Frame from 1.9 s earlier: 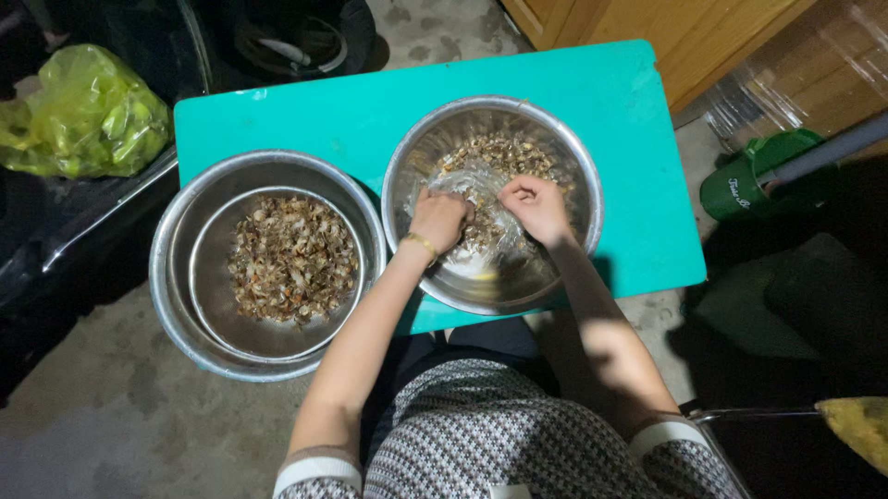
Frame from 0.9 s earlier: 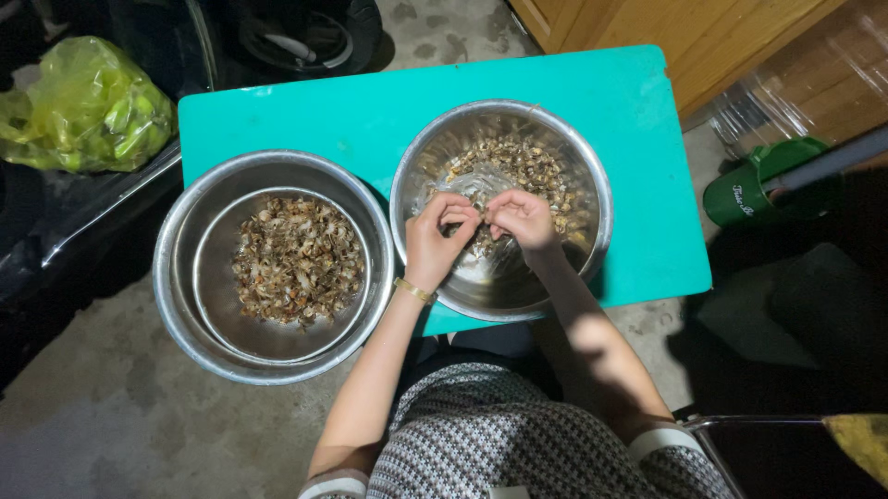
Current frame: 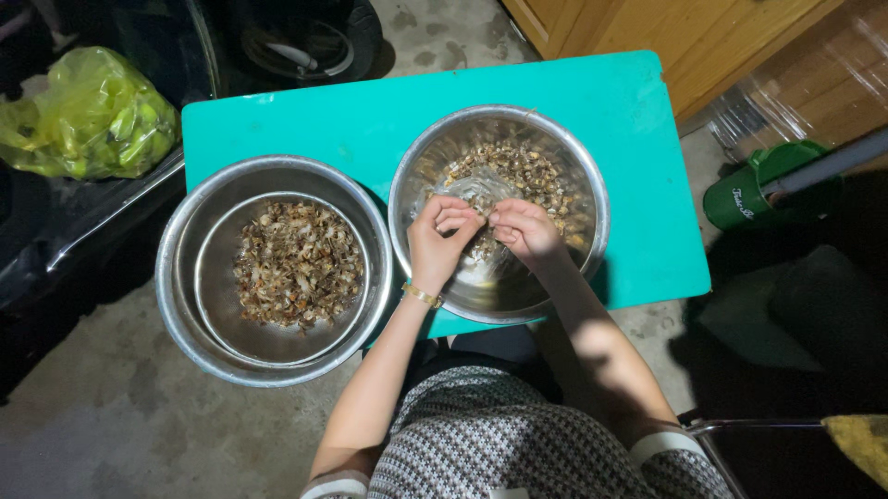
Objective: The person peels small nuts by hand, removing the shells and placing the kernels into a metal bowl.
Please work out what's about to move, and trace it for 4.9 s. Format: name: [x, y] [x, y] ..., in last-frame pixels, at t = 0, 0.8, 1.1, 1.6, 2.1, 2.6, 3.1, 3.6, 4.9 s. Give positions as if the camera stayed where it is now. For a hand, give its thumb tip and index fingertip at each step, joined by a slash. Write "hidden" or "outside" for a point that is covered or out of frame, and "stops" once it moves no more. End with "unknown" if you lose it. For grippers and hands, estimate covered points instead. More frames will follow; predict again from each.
small brown nut: [486, 219] [321, 220] hidden hidden hidden hidden hidden hidden hidden
left hand: [477, 220]/[465, 208] [326, 225]/[317, 216] [447, 223]/[451, 210] [462, 199]/[464, 202] [468, 215]/[469, 218] [497, 211]/[497, 203] [504, 212]/[496, 201] [490, 208]/[480, 197] [437, 226]/[438, 217]
right hand: [500, 217]/[496, 213] [533, 197]/[520, 198] [543, 190]/[532, 196] [541, 195]/[533, 200] [542, 196]/[534, 201] [515, 214]/[516, 209] [513, 213]/[514, 210] [513, 215]/[505, 211] [525, 210]/[514, 204]

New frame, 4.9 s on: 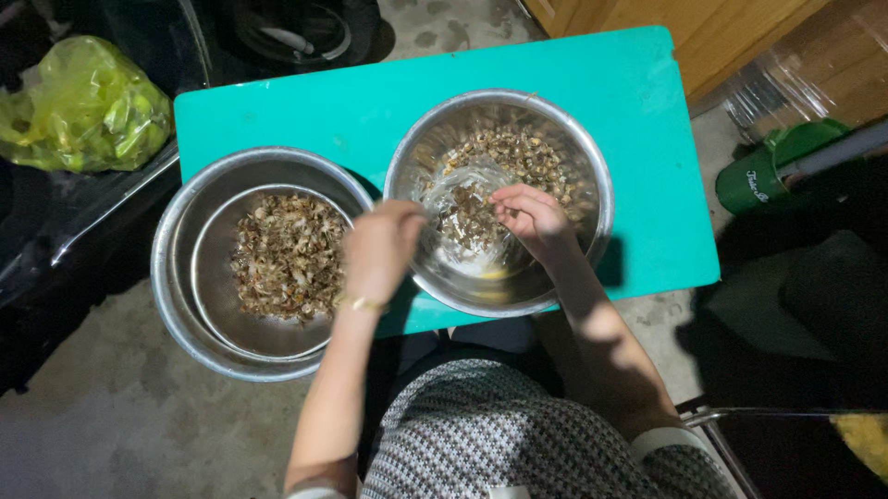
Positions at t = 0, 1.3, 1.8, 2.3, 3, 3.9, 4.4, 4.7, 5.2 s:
small brown nut: hidden [480, 202] [479, 205] [476, 205] [477, 218] [386, 211] hidden hidden hidden
left hand: [416, 222]/[418, 213] [465, 211]/[467, 198] [473, 210]/[468, 196] [469, 209]/[463, 199] [471, 216]/[469, 203] [371, 217]/[370, 209] [284, 250]/[272, 240] [303, 226]/[280, 203] [439, 207]/[435, 186]
right hand: [512, 203]/[501, 197] [505, 206]/[496, 199] [487, 216]/[490, 202] [501, 208]/[495, 202] [488, 223]/[484, 221] [547, 193]/[542, 190] [557, 182]/[551, 173] [511, 207]/[497, 200] [469, 236]/[456, 225]

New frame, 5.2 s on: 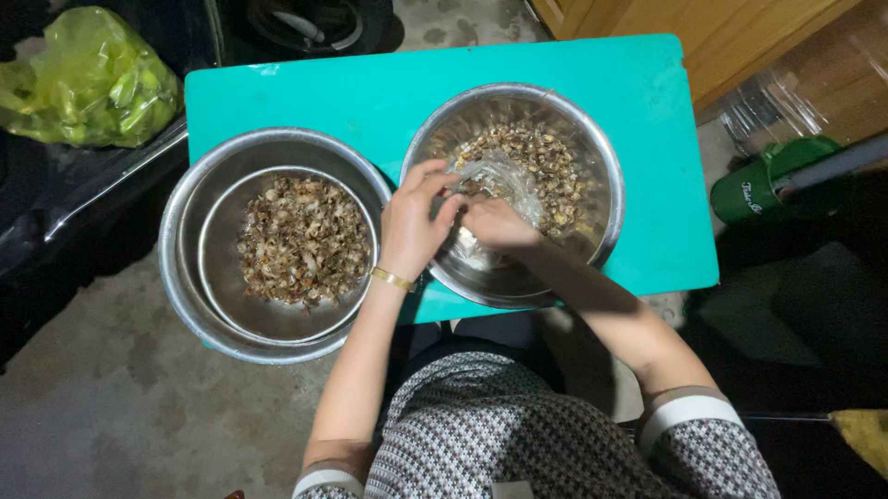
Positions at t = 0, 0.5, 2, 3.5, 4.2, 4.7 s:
small brown nut: hidden [493, 197] [484, 198] [471, 192] hidden hidden
left hand: [456, 199]/[453, 178] [484, 204]/[486, 185] [480, 204]/[473, 198] [456, 197]/[450, 188] [405, 218]/[411, 207] [472, 203]/[471, 208]
right hand: [477, 232]/[464, 219] [511, 203]/[508, 197] [491, 206]/[489, 188] [496, 193]/[489, 189] [523, 180]/[513, 172] [527, 182]/[518, 178]

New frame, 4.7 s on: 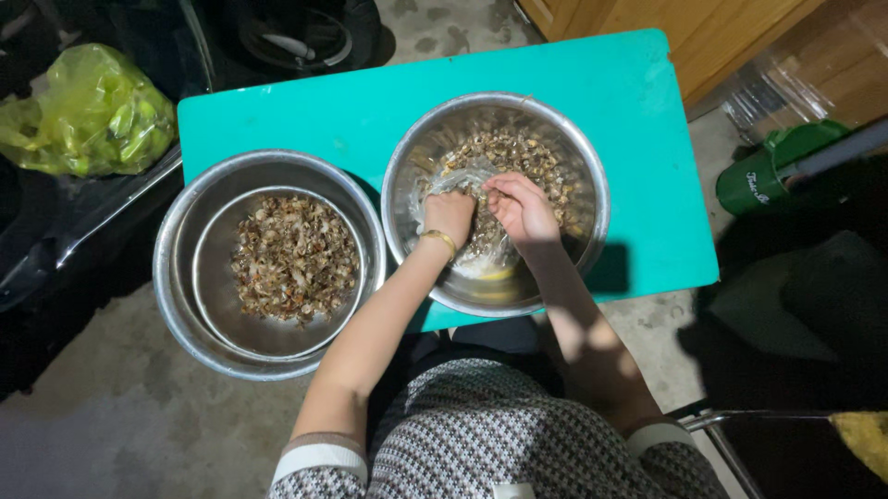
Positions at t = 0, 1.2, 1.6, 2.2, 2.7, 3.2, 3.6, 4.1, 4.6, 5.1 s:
small brown nut: hidden [462, 194] [459, 200] [461, 204] [449, 202] [317, 199] hidden hidden hidden hidden
left hand: [460, 208]/[459, 212] [449, 204]/[450, 196] [449, 203]/[445, 194] [456, 209]/[453, 205] [439, 197]/[438, 191] [317, 209]/[314, 200] [305, 231]/[291, 218] [459, 180]/[460, 186] [453, 197]/[455, 188] [457, 200]/[455, 191]
right hand: [507, 185]/[498, 181] [480, 193]/[473, 187] [477, 195]/[477, 190] [474, 201]/[475, 199] [480, 205]/[465, 199] [492, 188]/[486, 189] [495, 187]/[489, 187] [506, 187]/[502, 186] [480, 200]/[474, 192] [476, 202]/[472, 197]

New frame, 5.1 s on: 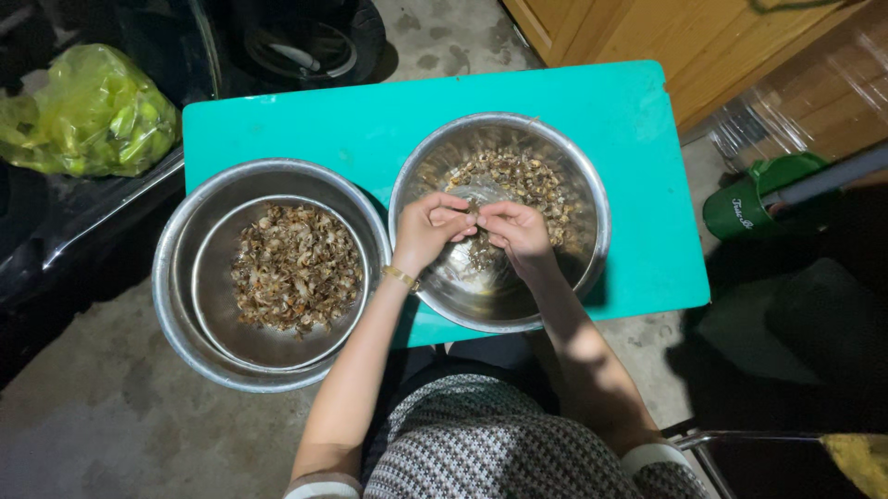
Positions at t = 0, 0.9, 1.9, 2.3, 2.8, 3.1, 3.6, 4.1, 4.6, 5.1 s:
clear plastic bag of nuts: [476, 249] [476, 249] [476, 249] [476, 249] [496, 228] [504, 227] [498, 234] [498, 236] [500, 234] [489, 237]
left hand: [468, 217]/[466, 207] [466, 230]/[470, 216] [290, 250]/[283, 242] [448, 226]/[432, 223] [471, 200]/[468, 187] [479, 220]/[483, 168] [455, 219]/[447, 209] [469, 206]/[474, 192] [467, 204]/[476, 180] [445, 187]/[460, 155]
right hand: [486, 219]/[482, 214] [477, 236]/[474, 232] [510, 202]/[508, 205] [519, 193]/[518, 196] [525, 194]/[526, 200] [528, 194]/[527, 198] [524, 195]/[520, 195] [504, 207]/[495, 200] [498, 208]/[493, 192] [506, 211]/[496, 205]

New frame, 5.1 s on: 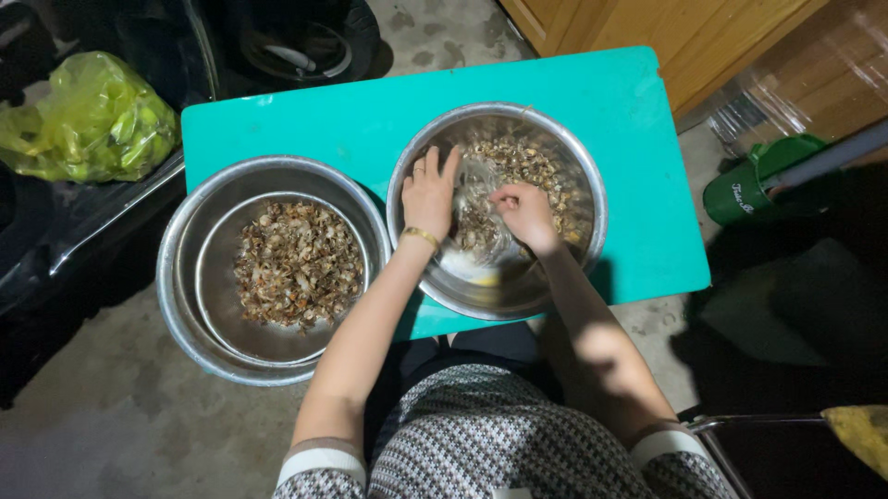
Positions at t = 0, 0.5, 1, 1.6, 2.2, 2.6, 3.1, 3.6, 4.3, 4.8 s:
clear plastic bag of nuts: [475, 222] [464, 224] [425, 204] stops
small brown nut: hidden hidden [469, 202] [471, 207] [453, 215] [466, 220] [464, 217] [448, 209] [304, 237] hidden
left hand: [440, 183]/[453, 151] [451, 212]/[455, 209] [468, 217]/[461, 194] [457, 217]/[452, 210] [449, 217]/[447, 214] [452, 221]/[448, 216] [456, 219]/[451, 217] [443, 209]/[440, 206] [303, 241]/[297, 237] [396, 232]/[391, 213]
right hand: [502, 205]/[492, 200] [479, 203]/[482, 198] [474, 206]/[468, 209] [494, 203]/[494, 199] [492, 207]/[488, 205] [481, 217]/[474, 214] [480, 219]/[476, 219] [510, 210]/[505, 205] [555, 181]/[548, 167] [448, 216]/[435, 216]

